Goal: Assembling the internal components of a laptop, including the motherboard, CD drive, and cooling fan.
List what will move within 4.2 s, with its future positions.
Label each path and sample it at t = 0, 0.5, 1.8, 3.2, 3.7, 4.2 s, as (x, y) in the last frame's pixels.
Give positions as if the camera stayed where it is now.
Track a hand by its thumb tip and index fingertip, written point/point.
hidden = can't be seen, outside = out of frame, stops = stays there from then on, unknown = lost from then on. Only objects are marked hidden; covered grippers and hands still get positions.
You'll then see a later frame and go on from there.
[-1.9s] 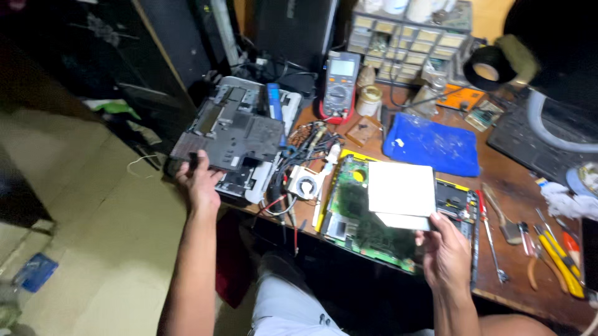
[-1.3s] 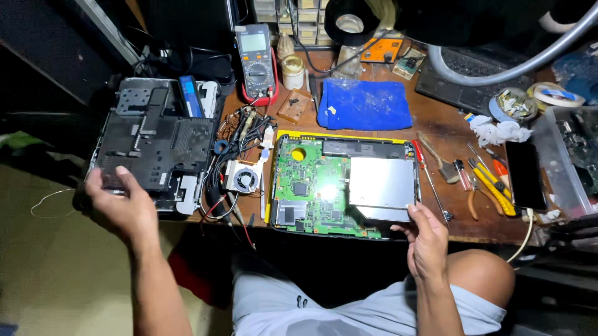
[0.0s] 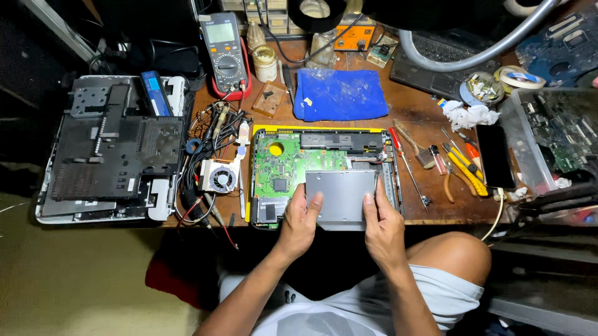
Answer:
silver CD drive: (341, 198) (341, 204) (344, 203) (346, 215) (326, 208) (325, 198)
left hand: (317, 196)/(320, 196) (319, 193)/(326, 186) (320, 194)/(328, 186) (325, 203)/(333, 203) (298, 209)/(304, 204) (298, 197)/(303, 191)
right hand: (368, 199)/(374, 178) (379, 194)/(381, 174) (397, 193)/(388, 162) (392, 186)/(358, 178) (405, 189)/(380, 182) (404, 188)/(408, 185)

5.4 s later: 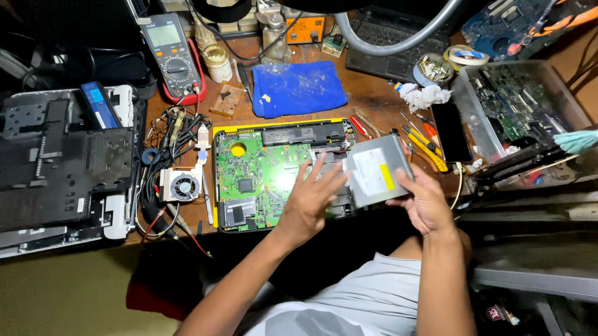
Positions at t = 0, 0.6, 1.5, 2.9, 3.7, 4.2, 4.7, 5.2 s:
silver CD drive: (378, 170) (392, 173) (377, 174) (365, 174) (341, 177) (342, 177) (341, 175) (338, 176)
left hand: (335, 196)/(351, 174) (328, 189)/(318, 167) (325, 182)/(316, 156) (323, 179)/(315, 161) (323, 179)/(312, 158) (323, 205)/(300, 164) (319, 198)/(301, 162) (321, 198)/(304, 161)
right hand: (398, 172)/(396, 161) (408, 175)/(416, 163) (395, 172)/(401, 164) (372, 178)/(390, 163) (338, 184)/(366, 163) (339, 185)/(365, 163) (334, 184)/(364, 164) (339, 186)/(376, 158)

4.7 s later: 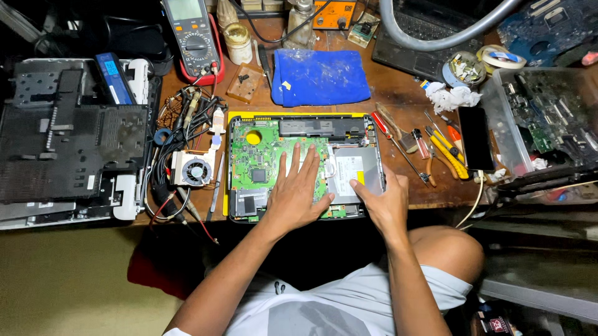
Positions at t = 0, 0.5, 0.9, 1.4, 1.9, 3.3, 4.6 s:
left hand: (334, 197)/(318, 157) (337, 197)/(321, 156) (340, 198)/(332, 161) (327, 159)/(336, 142) (334, 151)/(328, 147) (317, 168)/(317, 147) (256, 159)/(233, 155)
right hand: (350, 183)/(382, 164) (355, 185)/(395, 159) (351, 172)/(362, 148) (337, 170)/(341, 151) (338, 171)/(342, 151) (331, 181)/(329, 169) (367, 165)/(381, 156)

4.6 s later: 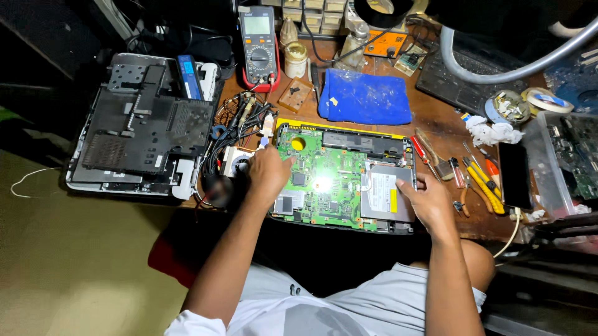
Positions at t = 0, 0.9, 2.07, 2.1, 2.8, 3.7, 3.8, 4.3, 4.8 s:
left hand: (296, 162)/(274, 155) (287, 155)/(274, 148) (363, 221)/(360, 216) stops
right hand: (400, 183)/(415, 177) (445, 182)/(451, 181) (374, 222)/(373, 218) stops

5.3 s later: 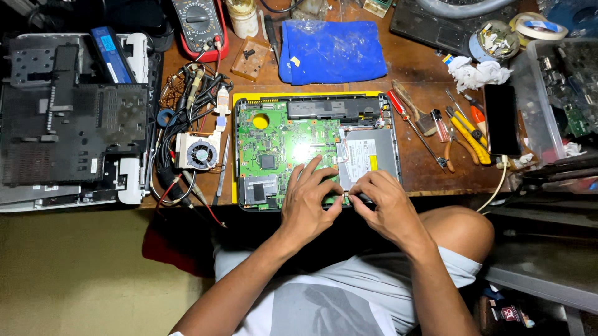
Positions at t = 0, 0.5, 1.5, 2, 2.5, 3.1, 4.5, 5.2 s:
left hand: (341, 198)/(339, 195) (343, 198)/(337, 195) (341, 201)/(337, 196) (341, 200)/(336, 196) (341, 200)/(336, 196) (340, 200)/(337, 196) (348, 221)/(342, 194) (349, 223)/(348, 198)

